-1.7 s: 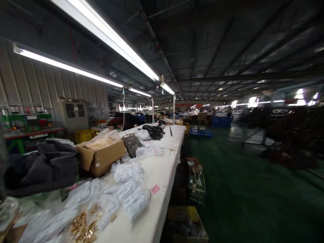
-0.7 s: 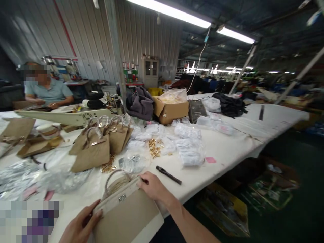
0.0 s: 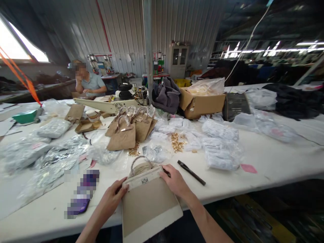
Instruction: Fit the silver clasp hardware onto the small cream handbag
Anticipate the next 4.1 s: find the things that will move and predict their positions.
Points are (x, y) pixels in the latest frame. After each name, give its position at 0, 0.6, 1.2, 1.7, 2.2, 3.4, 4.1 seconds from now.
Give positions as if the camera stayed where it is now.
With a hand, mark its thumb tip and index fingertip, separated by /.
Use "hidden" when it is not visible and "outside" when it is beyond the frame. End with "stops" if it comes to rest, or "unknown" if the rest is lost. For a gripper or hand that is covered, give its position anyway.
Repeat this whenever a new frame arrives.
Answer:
small cream handbag: (149, 204) (150, 204) (146, 197) (136, 205) (132, 208) hidden (131, 206)
left hand: (128, 184)/(128, 178) (126, 186)/(128, 178) (122, 188)/(126, 180) (119, 191)/(124, 183) (117, 192)/(123, 184) unknown
right hand: (161, 171)/(158, 169) (160, 172)/(158, 169) (158, 173)/(158, 169) (102, 159)/(103, 154) (95, 173)/(98, 176) (98, 162)/(97, 164) (90, 161)/(98, 160)

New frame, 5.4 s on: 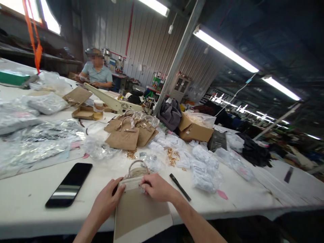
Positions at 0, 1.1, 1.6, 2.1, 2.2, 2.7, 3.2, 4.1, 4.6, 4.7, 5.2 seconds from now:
small cream handbag: (141, 209) hidden hidden (148, 211) (142, 210) (139, 213) stops
small silver clasp piece: (144, 190) hidden hidden hidden hidden hidden hidden (125, 190) stops

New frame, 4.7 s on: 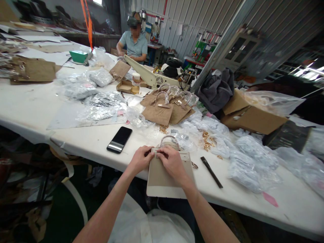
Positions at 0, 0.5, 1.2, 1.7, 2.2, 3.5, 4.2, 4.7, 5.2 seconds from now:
small cream handbag: (168, 175) (168, 174) (169, 174) (171, 175) (173, 175) (176, 174) (176, 174) stops
left hand: (154, 153)/(156, 151) (153, 153)/(156, 152) (154, 153)/(156, 152) (155, 152)/(157, 151) (155, 152)/(154, 146) (184, 157)/(187, 152) stops
right hand: (159, 153)/(156, 153) (159, 157)/(156, 153) (159, 156)/(155, 152) (173, 165)/(167, 168) (181, 162)/(176, 166) (192, 158)/(189, 159) (194, 156)/(190, 151) (191, 156)/(188, 154) (191, 155)/(189, 154)

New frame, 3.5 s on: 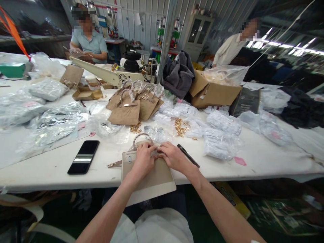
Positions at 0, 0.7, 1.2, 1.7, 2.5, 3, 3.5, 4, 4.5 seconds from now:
black metal hand tool: (188, 156) (188, 156) (188, 156) (188, 156) (188, 156) (188, 156) (182, 147) (178, 150) (162, 148)
right hand: (161, 153)/(158, 155) (161, 151)/(157, 147) (158, 151)/(156, 151) (159, 150)/(157, 150) (158, 153)/(155, 153) (157, 158)/(154, 153) (176, 146)/(178, 147) (173, 137)/(178, 150) (156, 136)/(159, 150)

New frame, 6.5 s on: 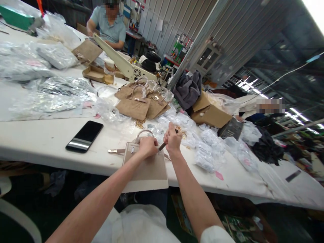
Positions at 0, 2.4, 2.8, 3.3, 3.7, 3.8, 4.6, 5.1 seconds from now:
small cream handbag: (147, 168) (140, 171) (139, 171) (135, 170) (135, 170) (135, 171) (135, 171) (136, 174)
black metal hand tool: (168, 140) (167, 148) (141, 144) (132, 142) (132, 143) (132, 144) (133, 142) (135, 144)
left hand: (156, 151)/(157, 148) (120, 138)/(120, 134) (129, 149)/(130, 144) (128, 150)/(130, 145) stops
right hand: (172, 122)/(172, 136) (171, 131)/(165, 138) (147, 129)/(143, 144) (136, 129)/(137, 143) unknown

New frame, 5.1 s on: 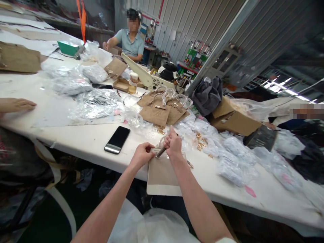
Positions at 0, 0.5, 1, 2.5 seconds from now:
small cream handbag: (166, 174) (165, 173) (164, 172) (174, 170)
black metal hand tool: (166, 147) (165, 147) (162, 142) (208, 159)
right hand: (169, 123)/(170, 137) (169, 127)/(169, 141) (162, 123)/(164, 135) (205, 140)/(207, 152)

